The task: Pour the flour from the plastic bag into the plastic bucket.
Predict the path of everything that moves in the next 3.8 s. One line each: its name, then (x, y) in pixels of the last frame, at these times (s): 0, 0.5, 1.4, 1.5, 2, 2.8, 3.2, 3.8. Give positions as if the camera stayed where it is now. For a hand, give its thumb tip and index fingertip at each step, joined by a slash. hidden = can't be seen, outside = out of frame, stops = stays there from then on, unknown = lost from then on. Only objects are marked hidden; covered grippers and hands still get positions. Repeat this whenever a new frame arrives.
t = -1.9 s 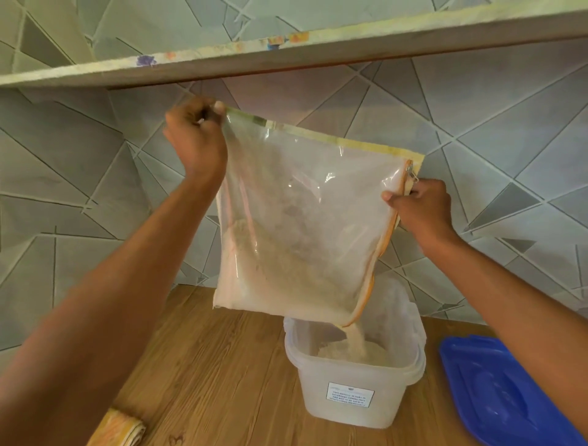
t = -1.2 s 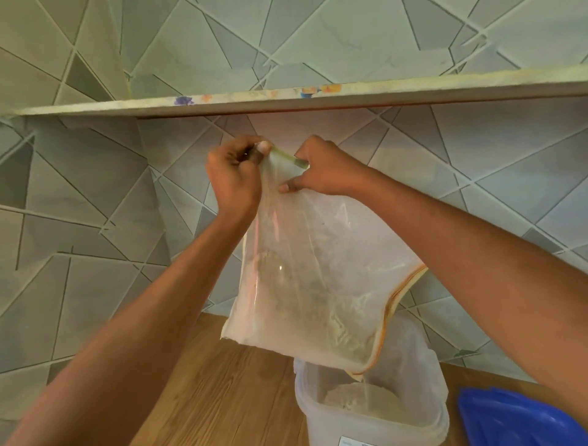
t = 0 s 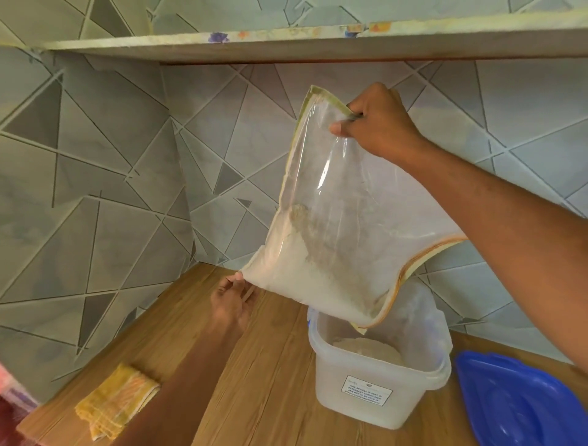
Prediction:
clear plastic zip bag with printed back: (340, 221) (365, 226) (370, 222) (372, 218) (383, 223) (390, 216) stops
left hand: (243, 276)/(246, 279) (249, 254)/(251, 257) (248, 245)/(251, 249) (249, 241)/(253, 245) (258, 239)/(260, 241) (258, 217)/(259, 227) (266, 212)/(267, 220) (262, 204)/(264, 213)
right hand: (329, 127)/(360, 131) (367, 125)/(398, 140) (382, 120)/(402, 136) (390, 112)/(404, 127) (403, 123)/(422, 145) (427, 125)/(446, 146) (431, 135)/(451, 157) (441, 139)/(458, 160)

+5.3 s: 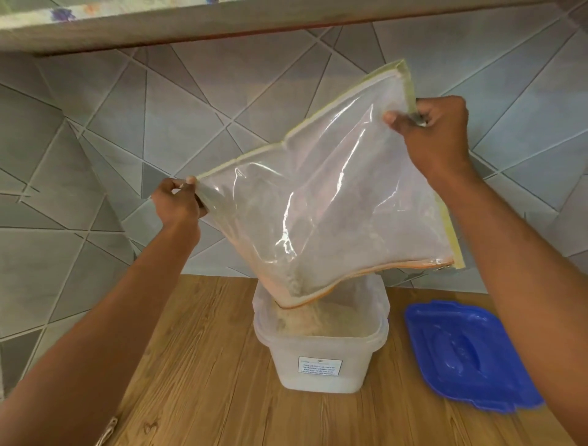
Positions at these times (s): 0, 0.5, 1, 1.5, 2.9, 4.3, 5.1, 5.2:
clear plastic zip bag with printed back: (333, 193) (336, 193) (330, 198) (329, 202) (315, 187) (306, 181) (305, 182) (310, 187)
left hand: (189, 177)/(186, 184) (191, 163)/(190, 173) (184, 159)/(183, 170) (170, 160)/(175, 175) (237, 135)/(226, 142) (229, 145)/(229, 167) (230, 154)/(204, 131) (192, 144)/(136, 123)
right hand: (384, 111)/(394, 128) (399, 103)/(409, 121) (392, 107)/(408, 125) (389, 116)/(400, 130) (354, 93)/(358, 112) (351, 84)/(356, 99) (346, 81)/(350, 101) (345, 83)/(347, 100)

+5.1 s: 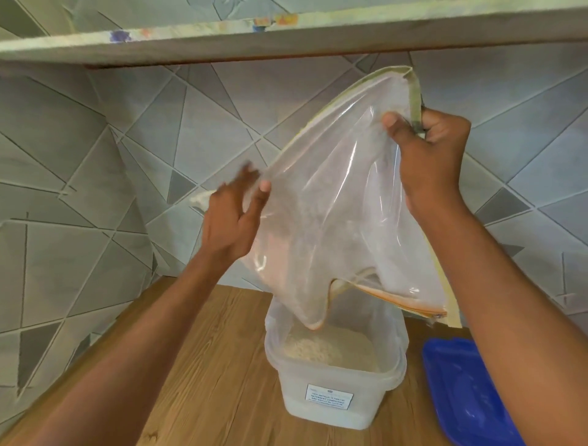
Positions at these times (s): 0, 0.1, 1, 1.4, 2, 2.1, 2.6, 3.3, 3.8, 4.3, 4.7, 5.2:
clear plastic zip bag with printed back: (333, 207) (337, 212) (329, 214) (327, 215) (330, 216) (327, 216) (332, 215) (336, 209) (322, 188) (313, 181) (257, 208) (173, 252)
left hand: (261, 174)/(237, 148) (226, 163)/(175, 138) (215, 172)/(171, 144) (256, 182)/(256, 175) (231, 182)/(200, 161) (239, 182)/(235, 174) (251, 188)/(243, 173) (287, 195)/(274, 180) (282, 139)/(265, 165) (264, 122)/(252, 151) (184, 131)/(177, 164) (78, 253)/(80, 262)
right hand: (384, 111)/(386, 131) (382, 113)/(383, 129) (375, 121)/(375, 139) (374, 122)/(374, 140) (373, 118)/(373, 138) (375, 120)/(376, 139) (377, 121)/(374, 130) (380, 112)/(379, 117) (394, 172)/(421, 142) (326, 261)/(358, 251) (305, 256)/(311, 246) (238, 251)/(243, 239)

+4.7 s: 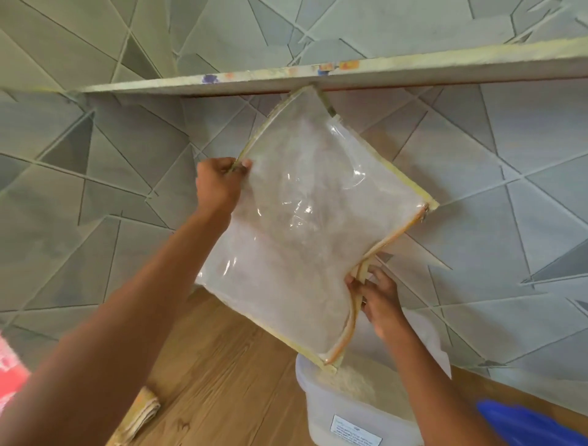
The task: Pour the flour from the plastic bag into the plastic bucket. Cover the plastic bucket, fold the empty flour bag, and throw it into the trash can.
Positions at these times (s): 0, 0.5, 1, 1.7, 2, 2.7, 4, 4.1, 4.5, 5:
clear plastic zip bag with printed back: (303, 230) (225, 260) (209, 319) (224, 354) (219, 353) stops
blue plastic lid: (533, 428) (533, 428) (533, 428) (533, 428) (533, 428) (533, 428) (519, 343) (483, 324) (362, 313) (375, 320)
left hand: (248, 156)/(239, 183) (152, 250)/(154, 257) (158, 337)/(152, 342) (183, 389)/(177, 402) (193, 343)/(198, 341) (372, 372)/(368, 358) (341, 347)/(324, 319) (342, 340)/(324, 312) (297, 279)/(300, 280) (329, 301)/(307, 317)
right hand: (346, 281)/(353, 272) (282, 267)/(288, 256) (250, 292)/(253, 278) (256, 316)/(262, 308) (245, 300)/(254, 297) (455, 380)/(452, 373) (521, 389)/(513, 377) (489, 353)/(485, 354) (437, 313)/(435, 301) (432, 288)/(438, 300)

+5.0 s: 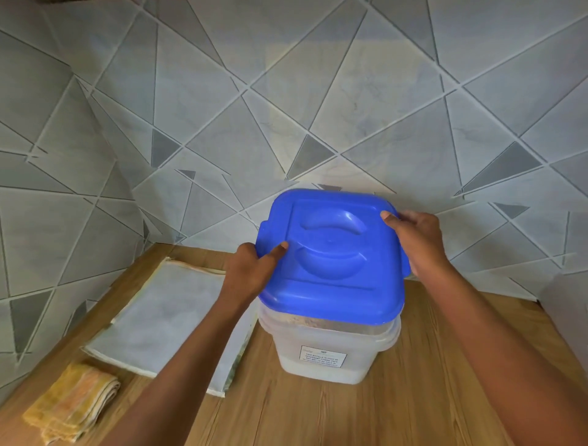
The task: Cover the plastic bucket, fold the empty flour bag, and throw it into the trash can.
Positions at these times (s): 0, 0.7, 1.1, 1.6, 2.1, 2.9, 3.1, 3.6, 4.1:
blue plastic lid: (333, 250) (333, 279) (332, 280) (331, 283) (332, 282) (328, 281) (329, 282) (330, 281) (334, 275)
translucent plastic bucket with label: (328, 342) (328, 342) (328, 342) (328, 342) (328, 342) (328, 342) (328, 342) (328, 342) (328, 355)
left hand: (283, 242)/(262, 263) (291, 260)/(272, 281) (289, 260)/(271, 278) (288, 265)/(267, 285) (288, 266)/(269, 286) (292, 269)/(281, 282) (290, 265)/(271, 278) (288, 264)/(267, 283) (297, 266)/(279, 256)
right hand: (383, 212)/(387, 223) (364, 249)/(376, 244) (362, 248)/(373, 245) (365, 259)/(369, 274) (368, 259)/(392, 277) (373, 258)/(387, 277) (373, 260)/(390, 273) (374, 264)/(392, 271) (378, 271)/(401, 263)

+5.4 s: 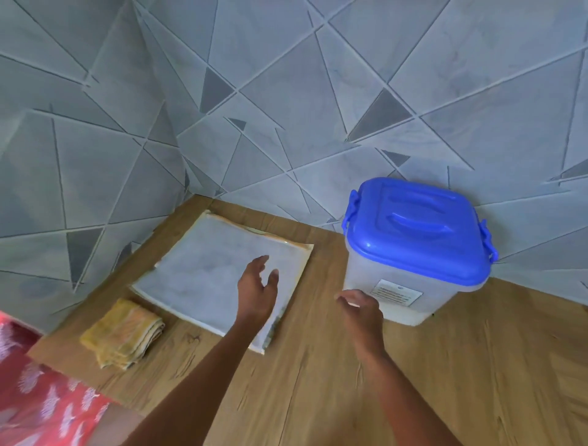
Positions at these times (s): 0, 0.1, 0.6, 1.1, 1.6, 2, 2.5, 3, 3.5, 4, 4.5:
clear plastic zip bag with printed back: (221, 274) (221, 274) (217, 271) (218, 265) (243, 279) (248, 283) (242, 274) (243, 286) (246, 276) (257, 270) (263, 273)
left hand: (274, 268)/(268, 256) (251, 267)/(245, 254) (177, 256)/(169, 242) (193, 228)/(184, 226) (264, 269)/(267, 273) (229, 269)/(225, 269) (227, 259)/(219, 260) (216, 277)/(220, 260) (203, 293)/(214, 287) (196, 300)/(222, 291) (224, 309)/(223, 263)
right hand: (337, 298)/(337, 298) (315, 292)/(316, 292) (274, 290)/(283, 286) (281, 282)/(284, 284) (284, 269)/(276, 269) (266, 288)/(286, 274) (269, 279)/(283, 257) (275, 295)/(289, 264) (299, 319)/(287, 298) (282, 302)/(289, 282) (283, 310)/(295, 278)

